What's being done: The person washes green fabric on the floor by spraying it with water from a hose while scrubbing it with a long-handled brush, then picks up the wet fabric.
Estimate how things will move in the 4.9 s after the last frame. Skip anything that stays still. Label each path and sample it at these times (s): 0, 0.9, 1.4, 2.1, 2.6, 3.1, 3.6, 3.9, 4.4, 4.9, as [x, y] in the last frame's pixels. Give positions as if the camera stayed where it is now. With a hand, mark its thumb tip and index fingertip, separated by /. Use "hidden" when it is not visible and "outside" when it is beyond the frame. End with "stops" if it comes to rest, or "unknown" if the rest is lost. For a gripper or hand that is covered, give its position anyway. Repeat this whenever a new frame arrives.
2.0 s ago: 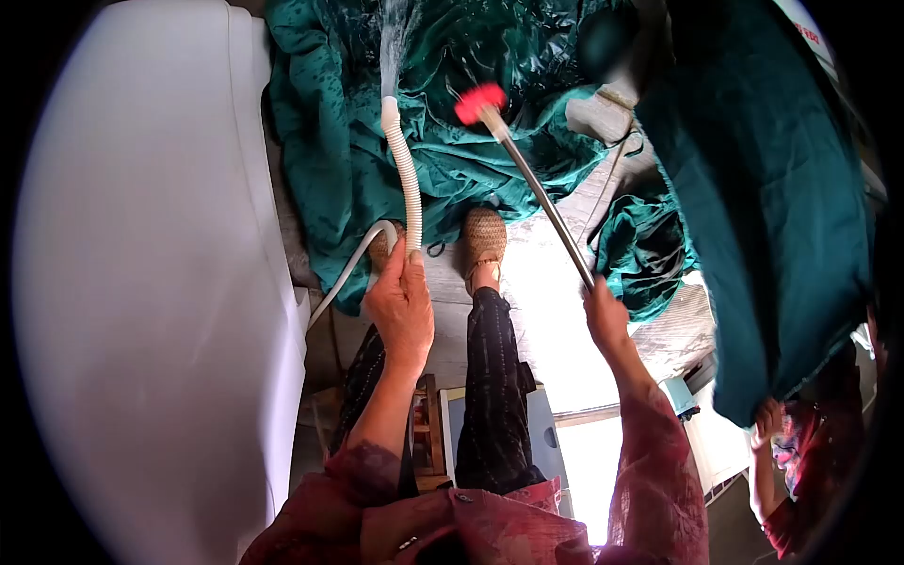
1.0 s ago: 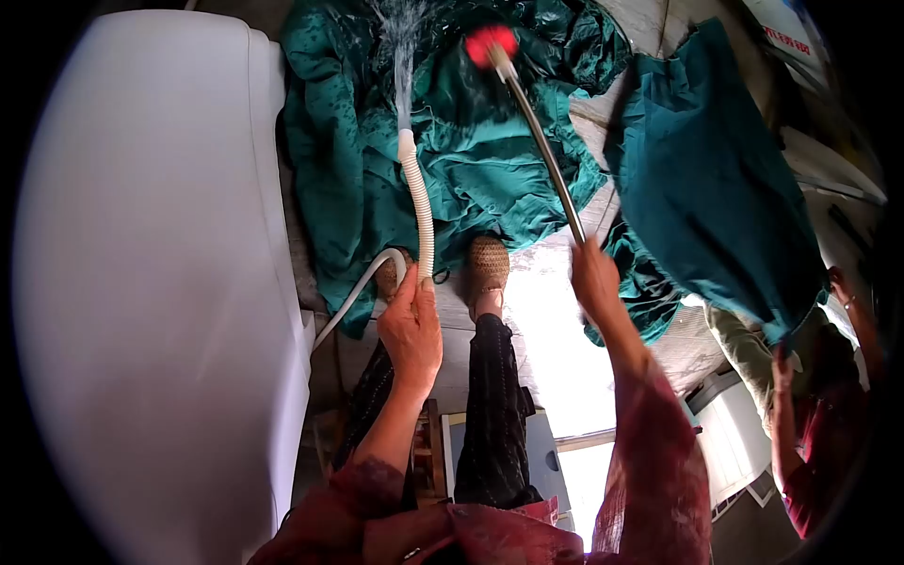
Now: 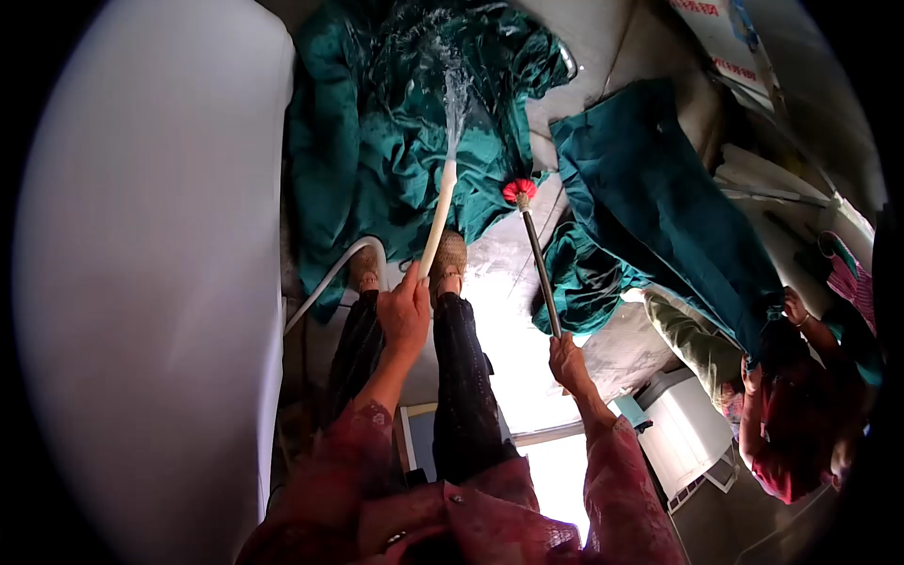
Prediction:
white corrugated hose: [439, 220] [421, 134] [406, 131] [402, 126] [413, 127] [407, 129] [431, 128] [432, 123] [421, 123] [401, 125]
long-handled red brush: [541, 268] [506, 109] [498, 112] [437, 61] [433, 45] [468, 58] [496, 77] [494, 33] [501, 17] [447, 43]
left hand: [423, 277]/[418, 260] [424, 188]/[415, 176] [412, 185]/[403, 177] [408, 179]/[401, 171] [414, 187]/[403, 175] [409, 187]/[402, 176] [429, 184]/[419, 174] [430, 179]/[420, 170] [422, 180]/[414, 171] [406, 182]/[398, 173]
right hand: [551, 339]/[559, 343] [537, 197]/[543, 158] [536, 206]/[534, 170] [472, 120]/[471, 86] [468, 111]/[467, 78] [506, 126]/[507, 95] [535, 152]/[533, 124] [527, 83]/[525, 62] [519, 51]/[516, 32] [479, 99]/[481, 71]

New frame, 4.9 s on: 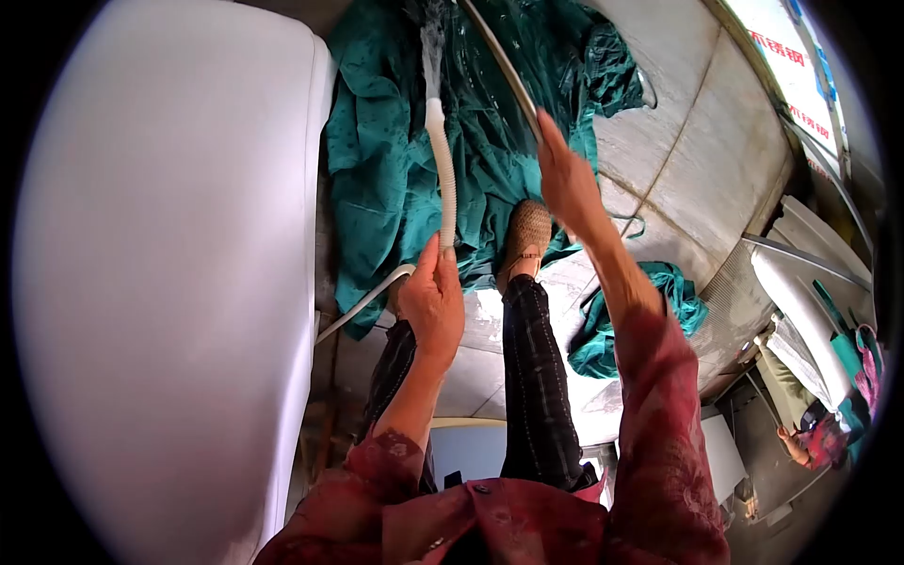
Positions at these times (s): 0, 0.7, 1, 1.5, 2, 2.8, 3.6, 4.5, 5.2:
white corrugated hose: [446, 175] [458, 177] [453, 178] [465, 182] [478, 175] [491, 177] [446, 170] [408, 250] [377, 259]
long-handled red brush: [508, 71] [539, 198] [520, 133] [548, 181] [564, 176] [591, 86] [535, 25] [494, 176] [494, 168]
green garment with ties: [466, 138] [466, 138] [466, 138] [466, 138] [466, 138] [466, 138] [466, 138] [457, 173] [470, 144]
left hand: [449, 250]/[441, 233] [458, 254]/[448, 238] [455, 250]/[445, 236] [464, 253]/[454, 237] [471, 249]/[460, 229] [480, 247]/[468, 226] [446, 251]/[435, 232] [407, 328]/[399, 303] [395, 345]/[381, 323]
right hand: [543, 150]/[548, 112] [574, 304]/[578, 264] [566, 235]/[567, 193] [588, 289]/[594, 248] [598, 285]/[602, 248] [615, 177]/[620, 141] [563, 95]/[568, 61] [429, 238]/[465, 241] [415, 262]/[418, 262]

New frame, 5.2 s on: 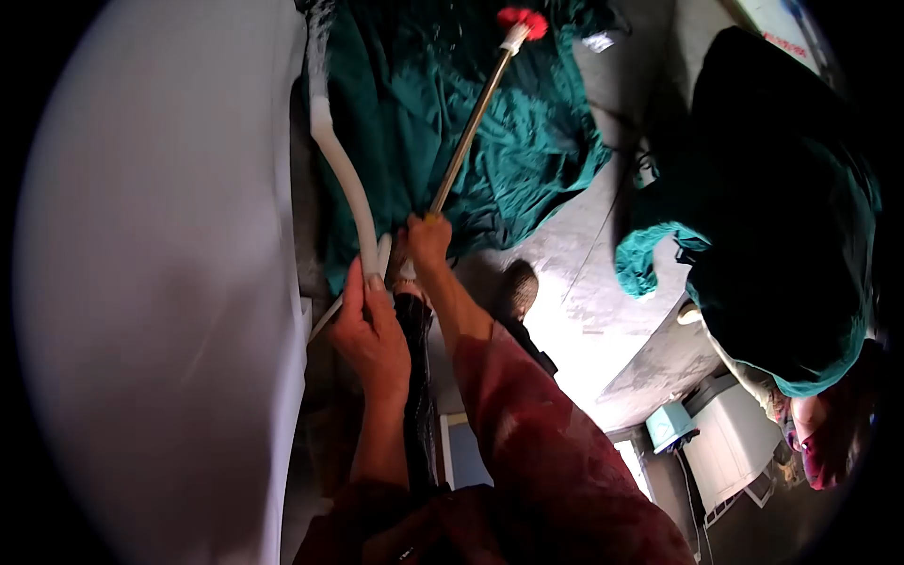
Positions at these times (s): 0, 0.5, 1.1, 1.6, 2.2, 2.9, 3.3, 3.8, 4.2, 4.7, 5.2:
white corrugated hose: [352, 185] [380, 316] [353, 440] [425, 501] [460, 450] [428, 504] [453, 535] outside [486, 540] [421, 499] [381, 460]
long-handled red brush: [473, 123] [542, 63] [662, 413] [700, 481] [666, 498] [613, 502] [594, 496] [584, 503] [580, 499] [572, 474] hidden
green garment with ties: [449, 120] [469, 98] [542, 191] [578, 342] [616, 406] [605, 368] stops
left hand: [377, 285]/[361, 263] [394, 423]/[376, 395] [333, 514]/[320, 477] [369, 546]/[358, 518] [413, 490]/[399, 472] [390, 537]/[377, 518] [413, 552]/[400, 536] outside/[451, 562] [463, 545]/[439, 520] [435, 508]/[400, 488] [403, 478]/[370, 454]
right hand: [402, 229]/[405, 230] [527, 280]/[538, 264] [626, 523]/[630, 511] [670, 557]/[675, 553] [656, 552]/[659, 551] [619, 539]/[618, 535] [580, 536]/[582, 532] [561, 539]/[565, 536] [551, 535]/[556, 530] [538, 522]/[542, 517] unknown

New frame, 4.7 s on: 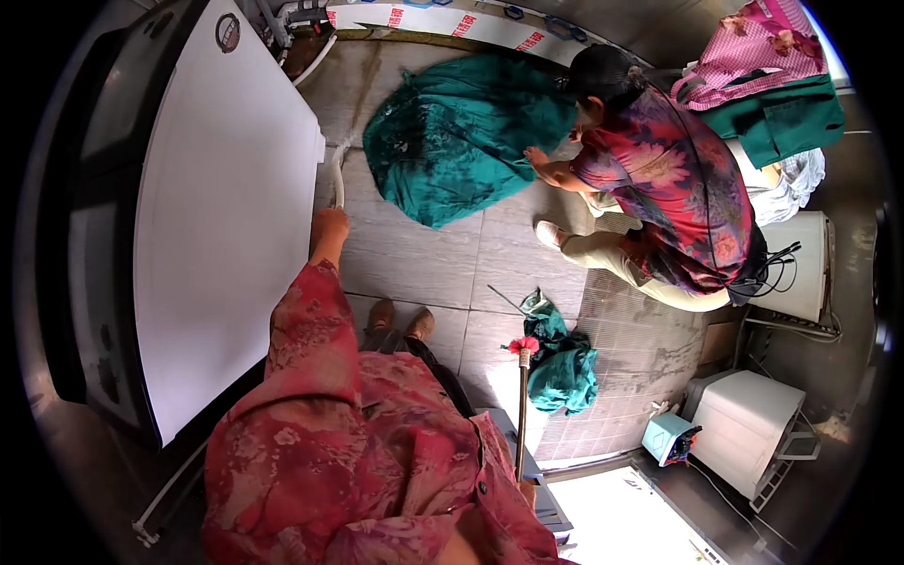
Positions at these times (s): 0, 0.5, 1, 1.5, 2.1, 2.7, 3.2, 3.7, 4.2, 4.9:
white corrugated hose: [338, 178] [330, 179] [348, 186] [347, 191] [349, 194] [348, 200] [349, 199] [357, 191] [366, 183] [419, 168]
long-handled red brush: [521, 415] hidden hidden hidden hidden [507, 404] [504, 402] [500, 384] [509, 317] [542, 233]
left hand: [341, 202]/[332, 215] [334, 201]/[325, 212] [340, 220]/[339, 220] [344, 226]/[342, 227] [342, 222]/[341, 233] [340, 228]/[340, 238] [340, 227]/[341, 234] [347, 217]/[347, 223] [354, 211]/[354, 218] [409, 186]/[404, 190]

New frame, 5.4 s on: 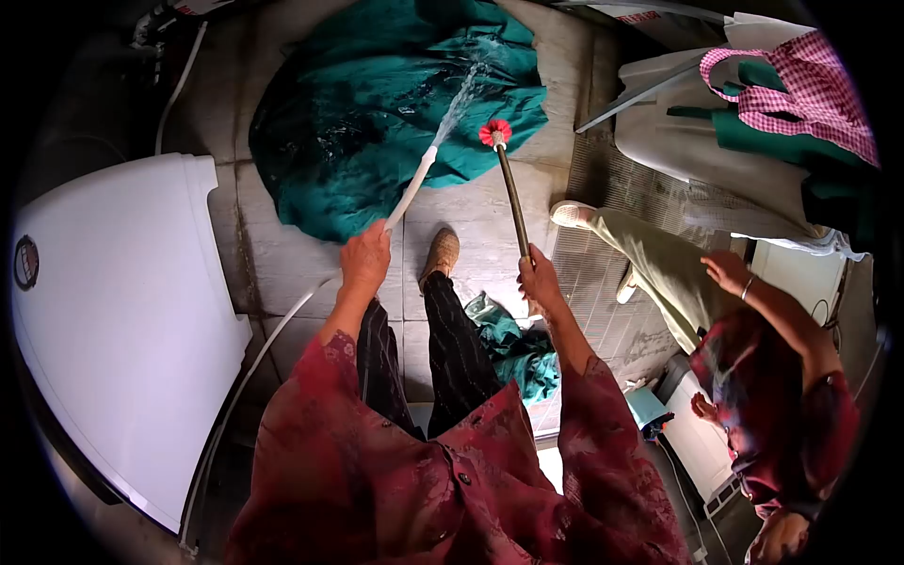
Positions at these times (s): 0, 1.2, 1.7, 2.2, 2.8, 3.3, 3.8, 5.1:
white corrugated hose: [411, 189] [443, 166] stops
long-handled red brush: [514, 205] [565, 165] [563, 134] [500, 132] [497, 142] [519, 135] [542, 135] [524, 141]
left hand: [386, 229]/[384, 222] [420, 197]/[419, 189] [417, 194]/[417, 187] [420, 193]/[421, 186] stops
right hand: [520, 255]/[521, 245] [566, 211]/[572, 191] [571, 185]/[576, 164] [537, 184]/[530, 162] [527, 191]/[528, 167] [530, 191]/[535, 168] [544, 187]/[550, 165] [543, 199]/[544, 172]

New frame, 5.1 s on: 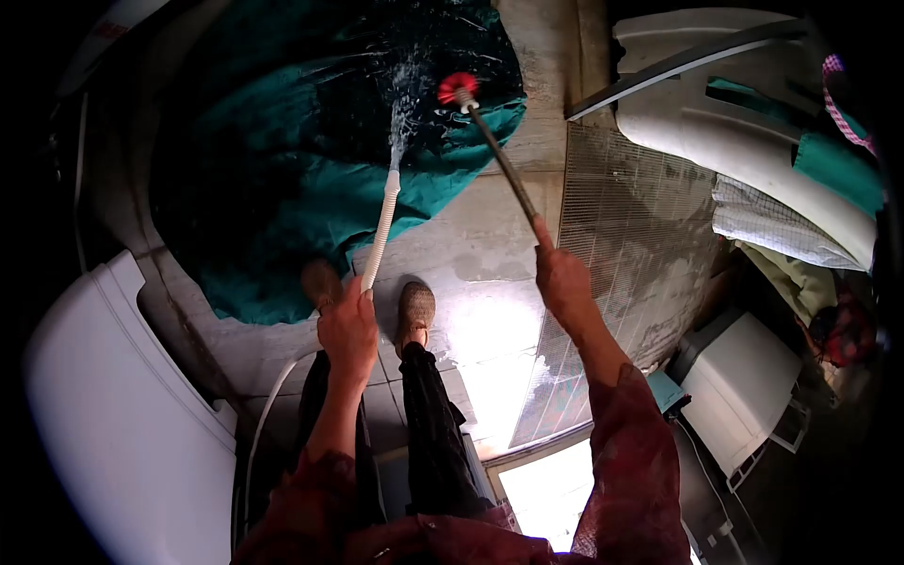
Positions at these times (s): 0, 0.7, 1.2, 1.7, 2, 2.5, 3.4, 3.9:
long-handled red brush: [503, 164] [498, 156] [504, 159] [539, 172] [478, 167] [537, 163] [525, 150] [480, 129]
left hand: [363, 288]/[362, 275] [365, 289]/[365, 276] [358, 286]/[357, 275] [364, 291]/[360, 278] [367, 286]/[365, 275] [348, 278]/[342, 261] stops
right hand: [541, 251]/[540, 212] [550, 241]/[544, 205] [551, 243]/[545, 209] [573, 257]/[577, 224] [529, 260]/[527, 222] [543, 239]/[555, 209] [547, 237]/[548, 201] [524, 215]/[523, 180]

